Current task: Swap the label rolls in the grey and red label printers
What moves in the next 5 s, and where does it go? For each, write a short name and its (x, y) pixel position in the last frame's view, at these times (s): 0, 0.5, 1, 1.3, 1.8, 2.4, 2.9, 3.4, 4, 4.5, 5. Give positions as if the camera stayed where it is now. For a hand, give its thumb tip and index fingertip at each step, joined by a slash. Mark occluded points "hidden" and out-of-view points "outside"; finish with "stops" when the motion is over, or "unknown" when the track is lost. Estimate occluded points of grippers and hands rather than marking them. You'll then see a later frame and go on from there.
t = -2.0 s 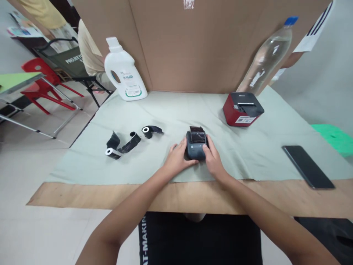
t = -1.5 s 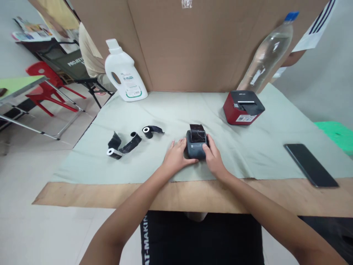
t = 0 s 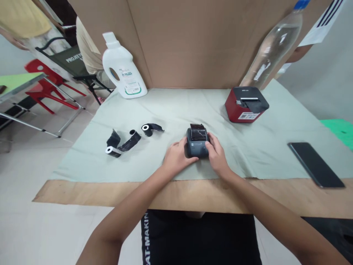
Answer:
black label roll with long tail: hidden hidden hidden hidden (198, 132) (198, 133) (142, 126) (144, 144) stops
black label roll with short tail: (147, 130) (147, 130) (147, 130) (147, 130) (147, 130) (147, 130) hidden hidden (165, 120) (197, 133) (197, 139)
right hand: (205, 141)/(205, 132) (204, 141)/(204, 132) (204, 141)/(203, 131) (209, 122)/(199, 119) (200, 135)/(196, 134) (201, 134)/(199, 132) (142, 128)/(141, 126) (141, 132)/(134, 130) (154, 118)/(163, 124) (197, 131)/(200, 133) (198, 141)/(191, 136)

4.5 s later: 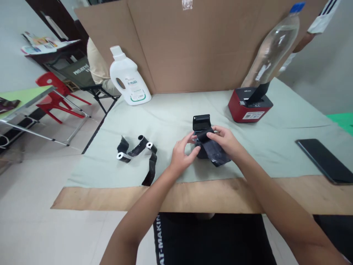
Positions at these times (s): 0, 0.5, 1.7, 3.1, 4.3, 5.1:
grey label printer: (203, 144) (203, 144) (205, 145) (213, 138) (276, 136) (276, 136)
red label printer: (250, 105) (250, 105) (250, 105) (250, 105) hidden (199, 136)
left hand: (200, 148)/(195, 132) (198, 144)/(198, 139) (198, 146)/(198, 138) (190, 147)/(188, 137) unknown
right hand: (204, 134)/(207, 136) (206, 143)/(198, 139) (202, 127)/(209, 125) (208, 148)/(222, 131) unknown

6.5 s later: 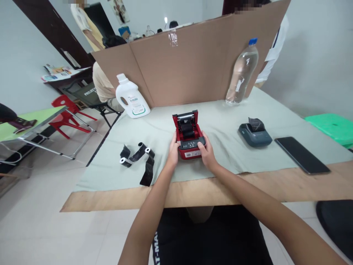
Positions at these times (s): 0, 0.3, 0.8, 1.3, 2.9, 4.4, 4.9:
wide black label roll: (188, 131) (188, 131) (188, 132) (189, 135) (126, 129) (137, 145) (137, 145)
white label roll with black tail: (126, 162) (126, 162) (126, 162) (126, 162) (126, 162) (107, 156) (191, 130)
left hand: (180, 141)/(179, 130) (181, 135)/(180, 130) (184, 128)/(183, 128) (184, 128)/(187, 134) (131, 129)/(124, 131) (108, 156)/(99, 146) (193, 132)/(190, 132)

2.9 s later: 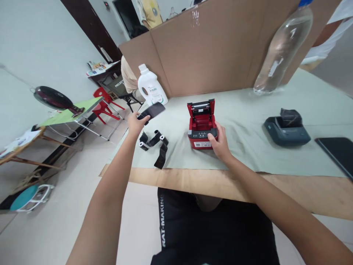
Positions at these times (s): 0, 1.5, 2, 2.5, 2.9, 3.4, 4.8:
wide black label roll: (145, 116) (153, 132) stops
white label roll with black tail: (143, 146) (129, 138) (204, 120) (204, 125) (203, 127) hidden hidden
left hand: (149, 117)/(143, 118) (130, 139)/(123, 130) (205, 123)/(203, 123) (205, 125)/(205, 124) (202, 122)/(204, 123) (198, 128)/(200, 130) (196, 134)/(189, 121)
right hand: (208, 133)/(213, 121) (207, 133)/(212, 121) (207, 134)/(213, 122) (207, 134)/(213, 122) (219, 122)/(219, 116) (211, 114)/(211, 116) (213, 128)/(208, 121)

